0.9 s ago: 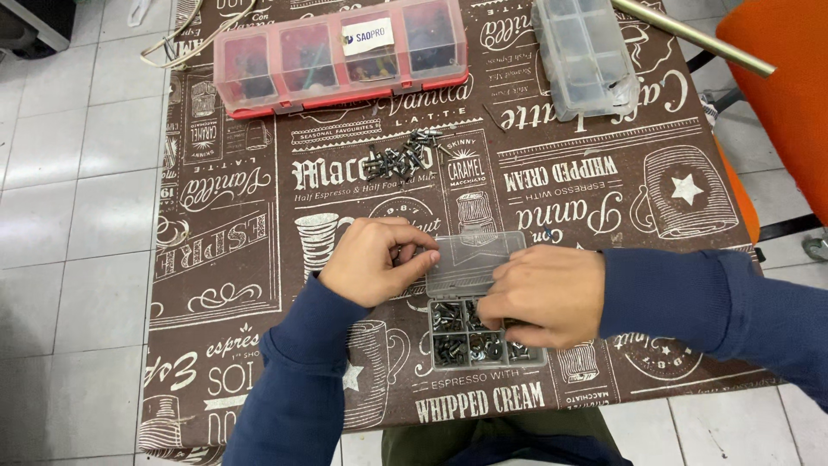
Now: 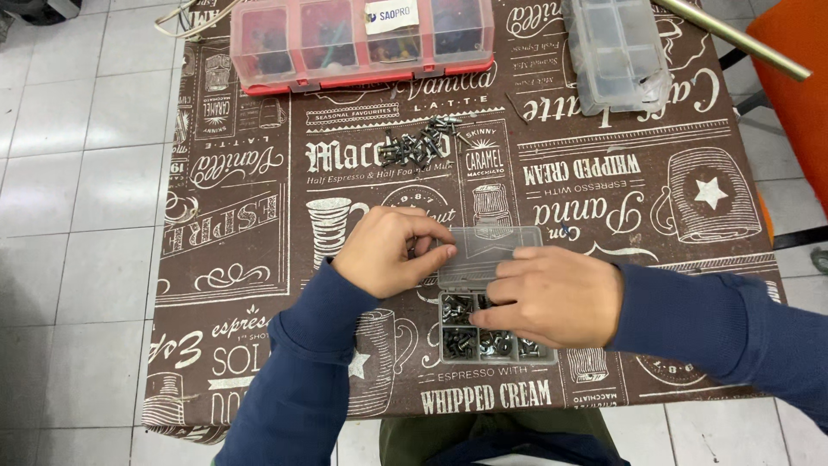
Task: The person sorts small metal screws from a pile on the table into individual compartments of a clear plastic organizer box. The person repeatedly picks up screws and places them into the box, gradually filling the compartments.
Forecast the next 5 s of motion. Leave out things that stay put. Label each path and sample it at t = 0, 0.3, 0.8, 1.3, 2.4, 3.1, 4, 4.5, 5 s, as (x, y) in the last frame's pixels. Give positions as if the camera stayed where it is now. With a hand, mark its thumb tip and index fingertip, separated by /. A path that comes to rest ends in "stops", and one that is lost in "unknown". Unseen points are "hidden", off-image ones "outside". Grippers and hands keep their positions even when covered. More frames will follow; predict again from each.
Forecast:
right hand: (501, 322)/(485, 320) (529, 318)/(524, 311) (525, 318)/(507, 310) (530, 321)/(506, 313) (514, 315)/(506, 311) (527, 317)/(528, 308) (501, 321)/(518, 311) (503, 317)/(509, 317) (496, 314)/(508, 312)

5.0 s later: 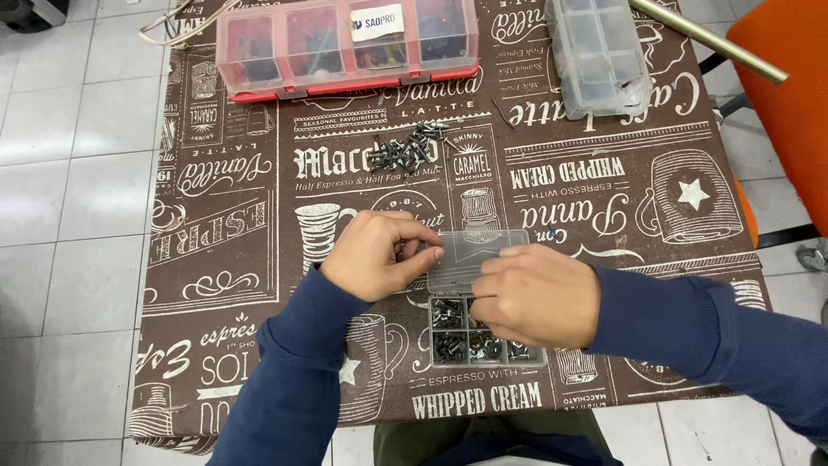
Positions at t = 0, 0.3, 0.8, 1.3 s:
small clear organizer box with open lid and screws: (483, 298) (483, 298) (490, 298) (506, 272)
left hand: (435, 254)/(440, 249) (437, 253)/(440, 248) (458, 328)/(459, 290) (482, 354)/(488, 259)
right hand: (485, 318)/(497, 315) (491, 324)/(502, 325) (522, 332)/(517, 296) (568, 340)/(532, 257)

